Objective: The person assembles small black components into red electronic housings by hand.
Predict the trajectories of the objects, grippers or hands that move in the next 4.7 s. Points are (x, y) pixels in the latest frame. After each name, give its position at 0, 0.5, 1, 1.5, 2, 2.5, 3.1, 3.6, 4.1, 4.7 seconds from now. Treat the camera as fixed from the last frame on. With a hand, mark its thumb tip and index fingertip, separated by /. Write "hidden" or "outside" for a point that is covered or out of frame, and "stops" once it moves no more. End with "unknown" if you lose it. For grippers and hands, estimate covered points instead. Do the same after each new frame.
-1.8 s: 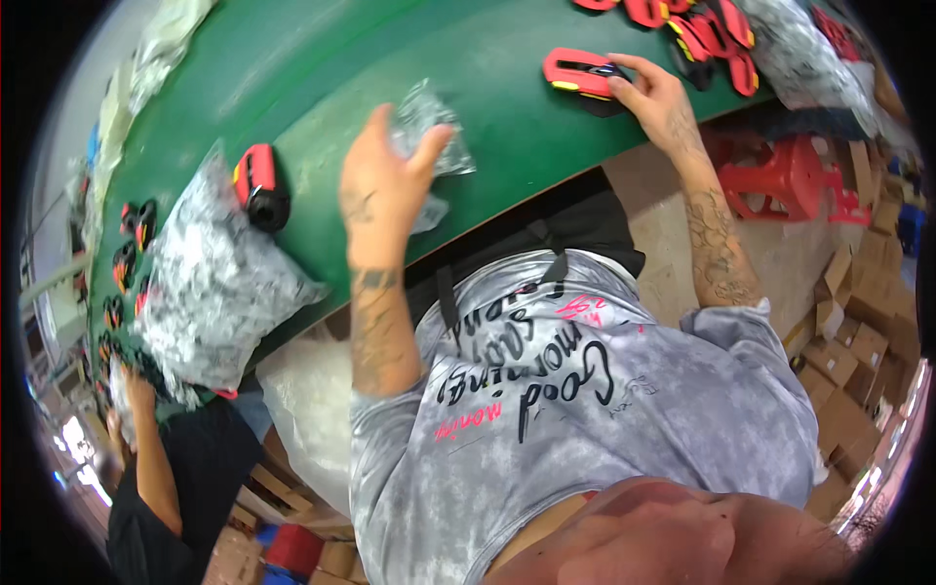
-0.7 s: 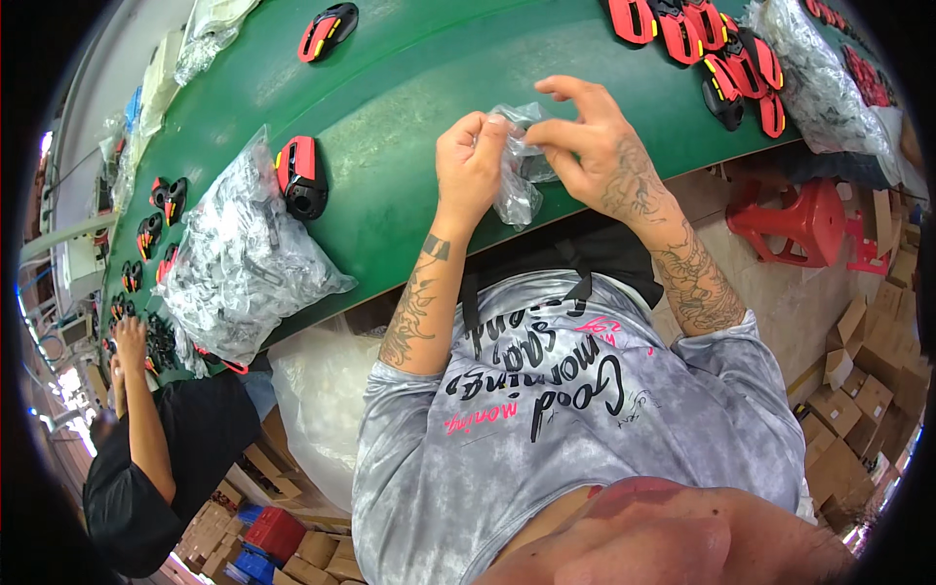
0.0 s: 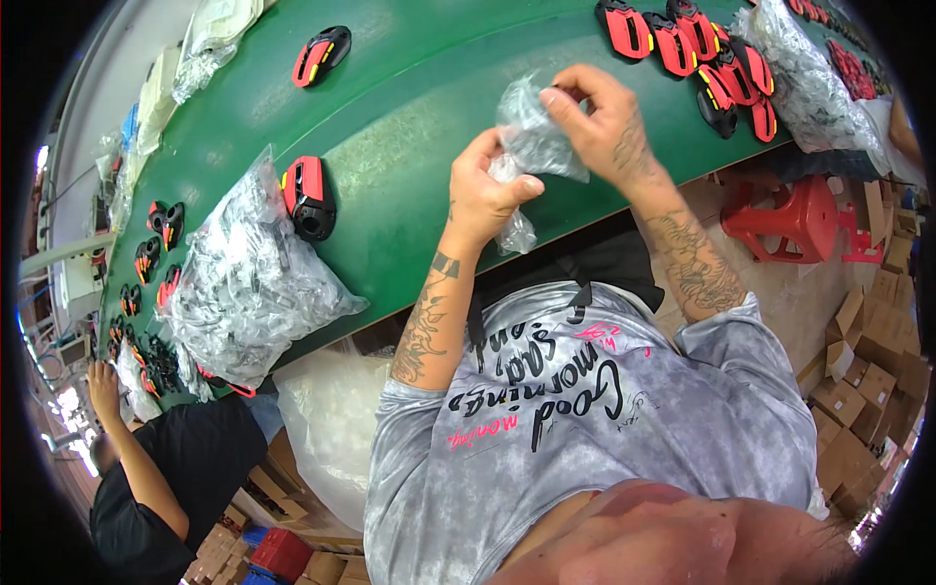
red and black housing: hidden outside outside (530, 28) (511, 125) (510, 123) (509, 122) (518, 128) (503, 130) (279, 101)
small clear plastic bag: (538, 129) (513, 171) (512, 24) (508, 123) (514, 175) (512, 172) (520, 180) (524, 183) (516, 176) (459, 241)
crumpled clear plastic bag: (512, 216) (495, 213) (495, 33) (477, 129) (486, 204) (494, 203) (513, 206) (509, 204) (512, 200) (492, 273)
small black plastic clip: hidden (592, 87) (610, 85) (604, 80) (518, 128) (530, 124) (526, 140) hidden hidden hidden
left hand: (538, 170)/(519, 134) (473, 159)/(473, 145) outside (520, 69)/(492, 46) (505, 154)/(498, 129) (509, 145)/(505, 130) (505, 138)/(499, 130) (497, 139)/(498, 133) (491, 133)/(491, 119) (476, 198)/(469, 190)
right hand: (542, 103)/(554, 101) (613, 65)/(599, 65) (605, 101)/(618, 105) (620, 94)/(614, 83) (539, 127)/(547, 125) (547, 114)/(556, 116) (526, 136)/(552, 96) (538, 152)/(537, 96) (539, 89)/(531, 77) (483, 53)/(487, 35)

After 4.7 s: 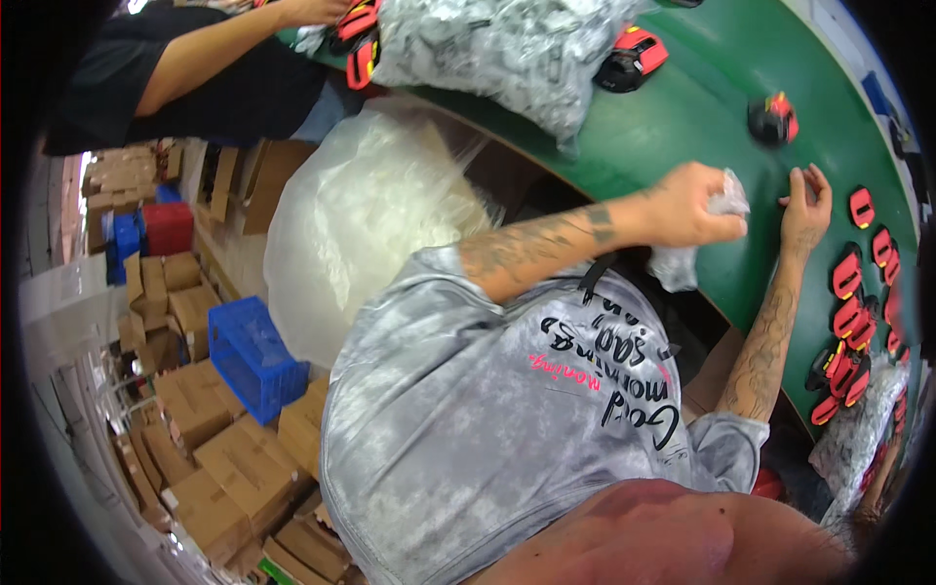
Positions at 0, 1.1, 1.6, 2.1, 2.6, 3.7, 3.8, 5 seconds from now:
small clear plastic bag: hidden hidden hidden hidden hidden (767, 164) (767, 205) (742, 217)
large translucent plastic sack: (366, 219) (366, 219) (366, 219) (379, 207) (441, 186) stops
left hand: (736, 226)/(730, 215) (390, 229)/(370, 204) (465, 215)/(439, 201) (322, 187)/(319, 196) (524, 51)/(518, 46) (749, 146)/(731, 153) (757, 197)/(744, 203) (733, 192)/(748, 189)
right hand: (799, 174)/(808, 171) (775, 174)/(777, 169) (779, 178)/(781, 175) (779, 179)/(780, 176) (778, 185)/(780, 181) (769, 253)/(760, 246) (764, 225)/(750, 225) (754, 228)/(751, 223)

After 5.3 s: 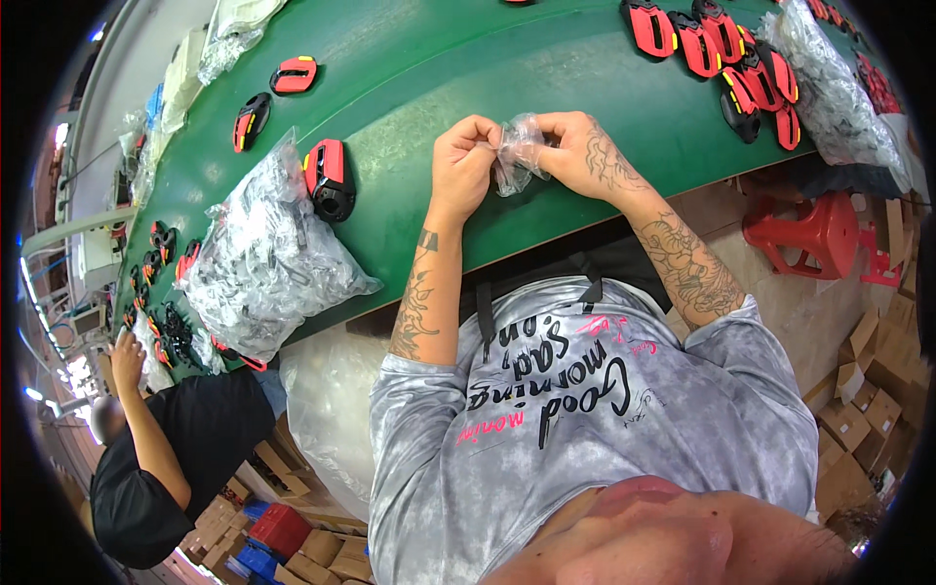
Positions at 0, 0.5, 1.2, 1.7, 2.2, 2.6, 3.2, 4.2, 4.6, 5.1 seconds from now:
red and black housing: (516, 1) (516, 1) outside (515, 13) (543, 157) (538, 148) (525, 149) (553, 146) (341, 45) (341, 45)
small clear plastic bag: (516, 152) (569, 152) (529, 109) (500, 80) (521, 205) (529, 199) (540, 202) hidden hidden hidden
small black plastic clip: hidden (589, 192) (617, 203) (639, 207) (547, 153) (552, 153) (543, 160) hidden hidden hidden
left hand: (491, 142)/(493, 137) (530, 116)/(534, 119) outside (512, 33)/(484, 21) (530, 180)/(517, 133) (535, 176)/(527, 131) (528, 163)/(524, 134) (551, 171)/(527, 111) (389, 104)/(360, 95) (195, 229)/(190, 231)
right hand: (519, 143)/(515, 138) (584, 106)/(575, 103) (656, 204)/(644, 174) (642, 220)/(640, 206) (566, 142)/(572, 150) (573, 138)/(579, 148) (540, 153)/(557, 114) (571, 99)/(573, 86) (605, 76)/(609, 81) (579, 91)/(586, 92)

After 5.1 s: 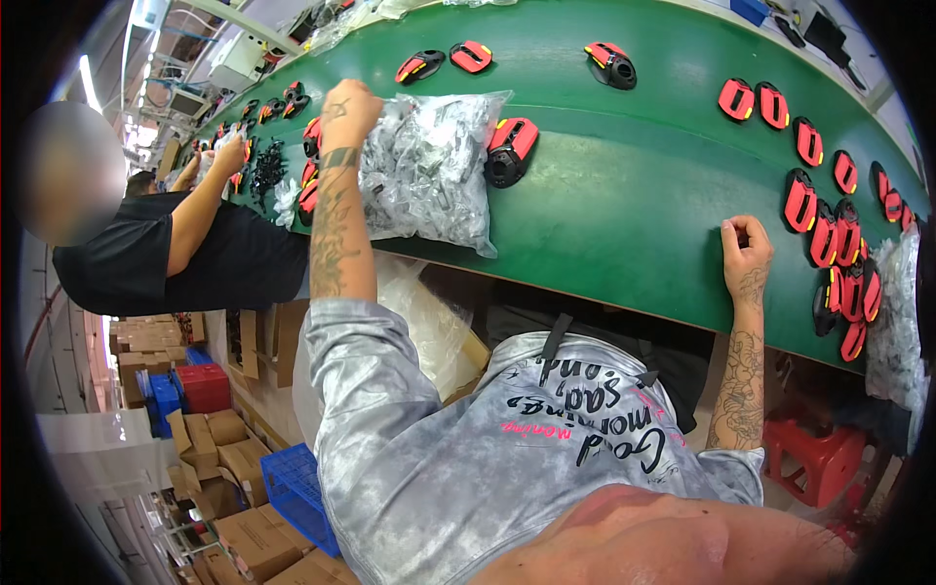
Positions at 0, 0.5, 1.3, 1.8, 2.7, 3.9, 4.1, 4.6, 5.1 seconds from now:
small clear plastic bag: hidden (690, 210) (675, 215) (683, 226) (689, 227) (701, 260) (721, 269) (677, 256) (628, 197)
small black plastic clip: hidden hidden hidden hidden (696, 254) (695, 253) (705, 268) (731, 227) (749, 195)
left hand: (371, 99)/(364, 97) (666, 197)/(651, 205) (674, 207)/(681, 181) (687, 230)/(683, 224) (684, 230)/(688, 204) (700, 330)/(705, 325) (678, 234)/(665, 238) (663, 218)/(648, 232) (616, 163)/(612, 173)
right hand: (727, 221)/(731, 225) (699, 217)/(699, 203) (701, 215)/(702, 202) (700, 226)/(703, 212) (713, 232)/(701, 225) (686, 269)/(688, 241) (704, 266)/(698, 242) (676, 254)/(674, 255) (760, 204)/(749, 195)

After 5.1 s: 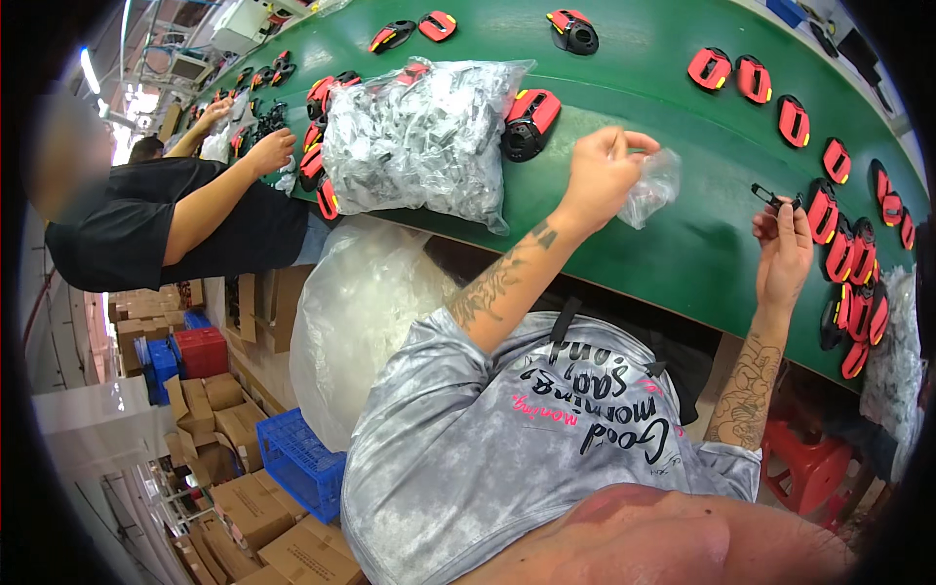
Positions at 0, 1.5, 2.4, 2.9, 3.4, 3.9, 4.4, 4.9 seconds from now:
red and black housing: (709, 67) (703, 196) (704, 202) (701, 204) (698, 208) (701, 212) (695, 207) (589, 69)
small clear plastic bag: (649, 184) (662, 233) (669, 235) (663, 237) (662, 237) (661, 236) (665, 234) (667, 138)
small black plastic clip: (772, 197) (703, 200) hidden hidden hidden hidden hidden hidden
left hand: (639, 148)/(635, 158) (692, 205)/(696, 178) (686, 196)/(688, 179) (684, 192)/(690, 178) (683, 197)/(691, 182) (686, 202)/(695, 182) (690, 211)/(694, 175) (629, 105)/(591, 73)
right hand: (782, 208)/(772, 197) (721, 201)/(724, 207) (695, 195)/(728, 185) (693, 204)/(721, 187) (696, 209)/(720, 197) (711, 229)/(737, 212) (721, 206)/(733, 198) (754, 234)/(761, 232)

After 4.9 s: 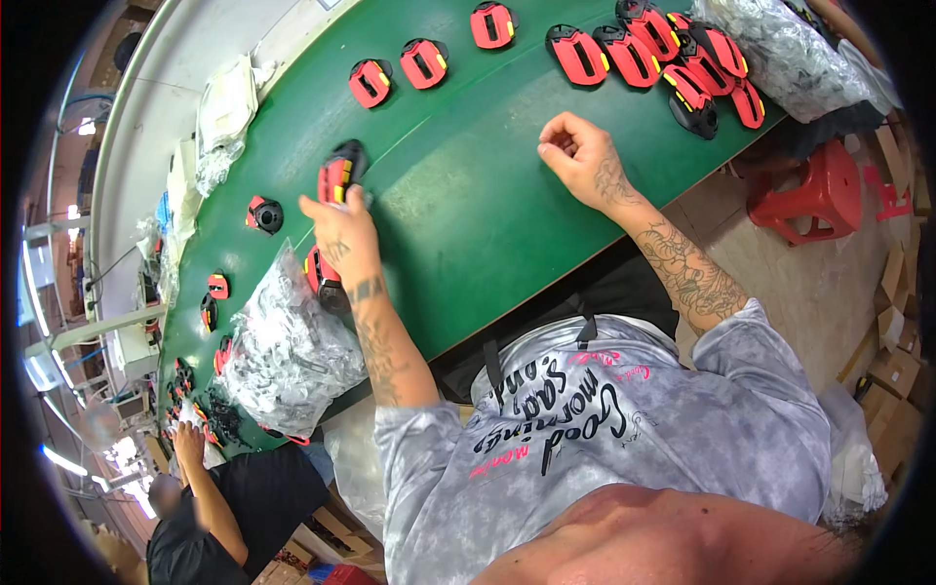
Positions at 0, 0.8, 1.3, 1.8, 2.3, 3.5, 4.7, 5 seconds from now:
red and black housing: (341, 174) (275, 167) (275, 167) (275, 167) (275, 167) (275, 167) hidden hidden
red and black housing: (370, 83) (357, 83) (349, 93) (337, 85) (675, 48) (628, 103) hidden hidden
red and black housing: (424, 63) (402, 49) (487, 71) (654, 99) (683, 126) (648, 121) hidden hidden
small clear plastic bag: (414, 173) (346, 103) (342, 108) (331, 106) (677, 47) hidden hidden hidden
left hand: (369, 185)/(329, 194) (371, 93)/(335, 120) (369, 94)/(334, 119) (365, 83)/(327, 101) (701, 91)/(653, 49) (638, 323)/(647, 295) (413, 458)/(413, 447) (304, 452)/(298, 444)
right hand: (545, 147)/(549, 138) (383, 85)/(388, 64) (496, 100)/(474, 49) (637, 119)/(661, 69) (688, 138)/(706, 118) (684, 151)/(699, 138) outside (528, 92)/(518, 79)

